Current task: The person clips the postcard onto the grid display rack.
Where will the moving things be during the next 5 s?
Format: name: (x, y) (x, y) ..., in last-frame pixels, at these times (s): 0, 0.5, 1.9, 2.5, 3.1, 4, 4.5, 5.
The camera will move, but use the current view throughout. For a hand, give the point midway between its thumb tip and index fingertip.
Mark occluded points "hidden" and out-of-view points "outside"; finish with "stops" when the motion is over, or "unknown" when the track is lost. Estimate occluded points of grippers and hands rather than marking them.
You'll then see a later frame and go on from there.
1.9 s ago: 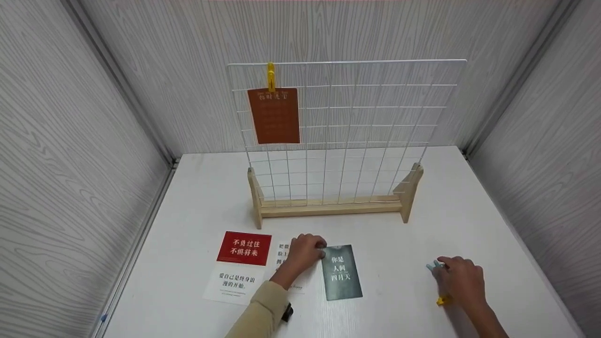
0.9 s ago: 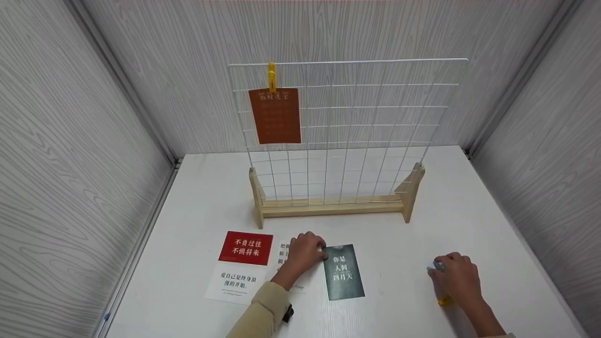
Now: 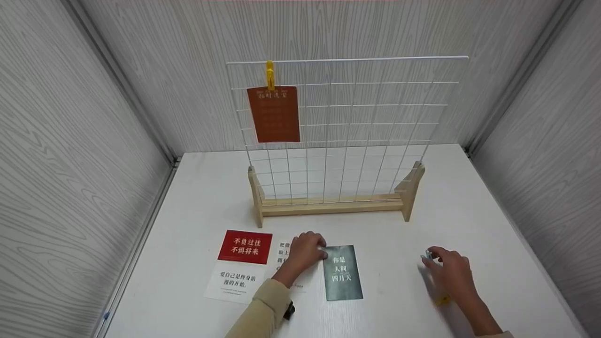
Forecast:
dark green postcard: (342, 273) (343, 274) (344, 264) (345, 255) (343, 241) (346, 212) (348, 201) (351, 187)
light blue clothespin: (431, 254) (424, 252) hidden hidden (411, 244) (400, 215) (389, 209) (385, 198)
left hand: (322, 245) (322, 246) (323, 232) (323, 227) (326, 214) (328, 190) (329, 177) (332, 163)
right hand: (420, 250) (417, 248) (408, 243) (406, 238) (403, 235) (391, 210) (380, 205) (377, 194)

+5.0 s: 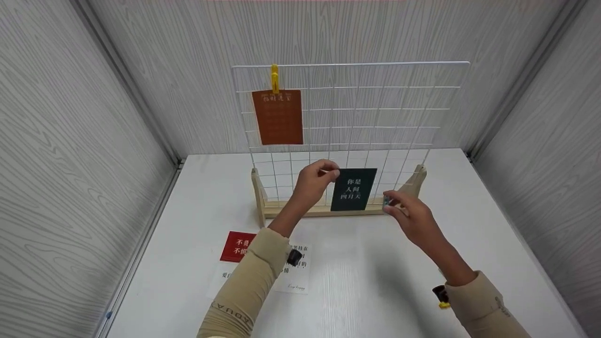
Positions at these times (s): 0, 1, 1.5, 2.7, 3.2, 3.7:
dark green postcard: (353, 190) (359, 164) (358, 155) (356, 130) (360, 122) (361, 118)
light blue clothespin: (387, 201) (381, 176) (381, 155) (380, 121) (380, 104) (379, 89)
left hand: (335, 166) (338, 140) (337, 131) (335, 103) (338, 95) (339, 90)
right hand: (379, 197) (378, 167) (380, 148) (382, 107) (384, 91) (380, 77)

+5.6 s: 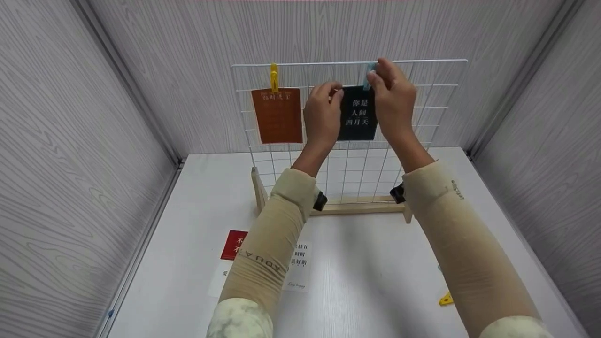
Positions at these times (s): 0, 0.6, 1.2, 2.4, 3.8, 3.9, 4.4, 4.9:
left hand: (338, 85) (332, 91) (325, 127) (312, 191) (283, 228) (282, 229) (282, 234) (284, 236)
right hand: (369, 62) (384, 68) (400, 106) (420, 193) (431, 249) (432, 252) (434, 259) (434, 261)

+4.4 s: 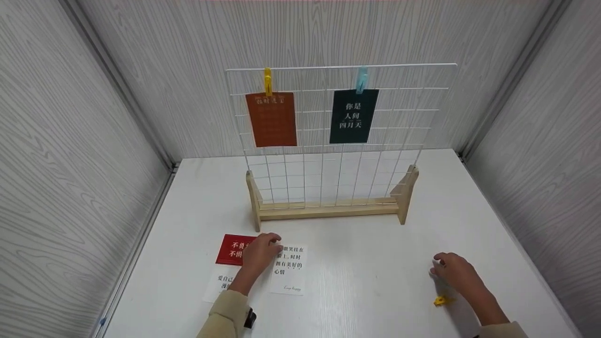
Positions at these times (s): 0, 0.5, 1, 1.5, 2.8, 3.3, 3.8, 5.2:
white postcard with four lines of text: (289, 269) (289, 269) (289, 269) (293, 269) (297, 266) (298, 265) (303, 264) (320, 254)
light blue clothespin: (438, 269) (438, 268) (437, 267) (437, 268) (439, 268) (438, 260) (438, 247) (437, 233)
left hand: (278, 237) (279, 240) (280, 240) (280, 241) (281, 237) (280, 235) (284, 234) (301, 226)
right hand: (429, 260) (428, 262) (430, 262) (427, 263) (432, 263) (429, 253) (430, 239) (428, 226)

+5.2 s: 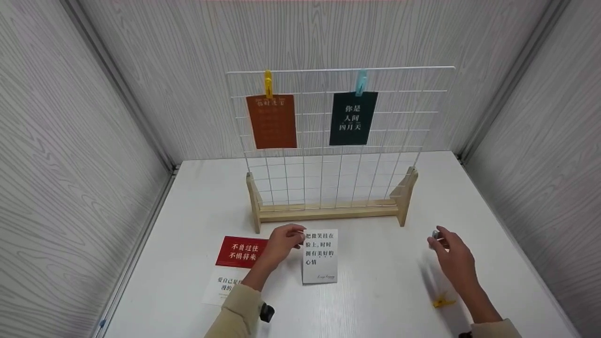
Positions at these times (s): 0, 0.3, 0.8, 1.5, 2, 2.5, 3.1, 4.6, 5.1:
white postcard with four lines of text: (320, 255) (325, 252) (338, 242) (354, 223) (361, 214) (368, 206) (377, 197) (400, 161) (408, 145)
light blue clothespin: (436, 235) (433, 230) (431, 225) (428, 213) (427, 203) (425, 193) (427, 177) (433, 133) (434, 114)
left hand: (301, 228) (309, 224) (321, 213) (336, 197) (342, 187) (350, 179) (359, 168) (384, 134) (389, 118)
right hand: (428, 228) (425, 225) (426, 214) (426, 203) (424, 194) (424, 184) (426, 167) (435, 122) (438, 102)

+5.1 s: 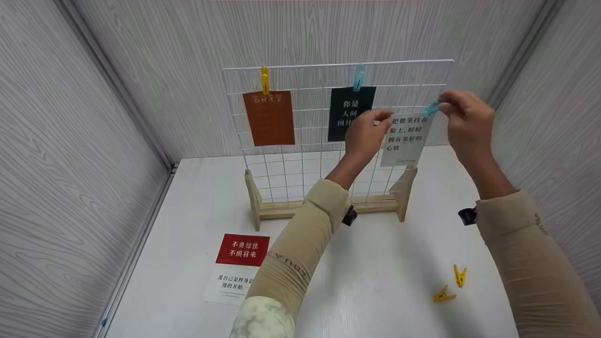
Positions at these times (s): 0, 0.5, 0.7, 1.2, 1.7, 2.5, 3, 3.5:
white postcard with four lines of text: (407, 140) (406, 124) (406, 120) (406, 114) stops
light blue clothespin: (433, 108) (435, 94) (435, 88) (426, 79) stops
left hand: (388, 112) (390, 98) (391, 94) (393, 85) stops
right hand: (437, 96) (441, 81) (441, 76) (432, 67) (436, 67) (432, 65) (429, 63) (428, 61)

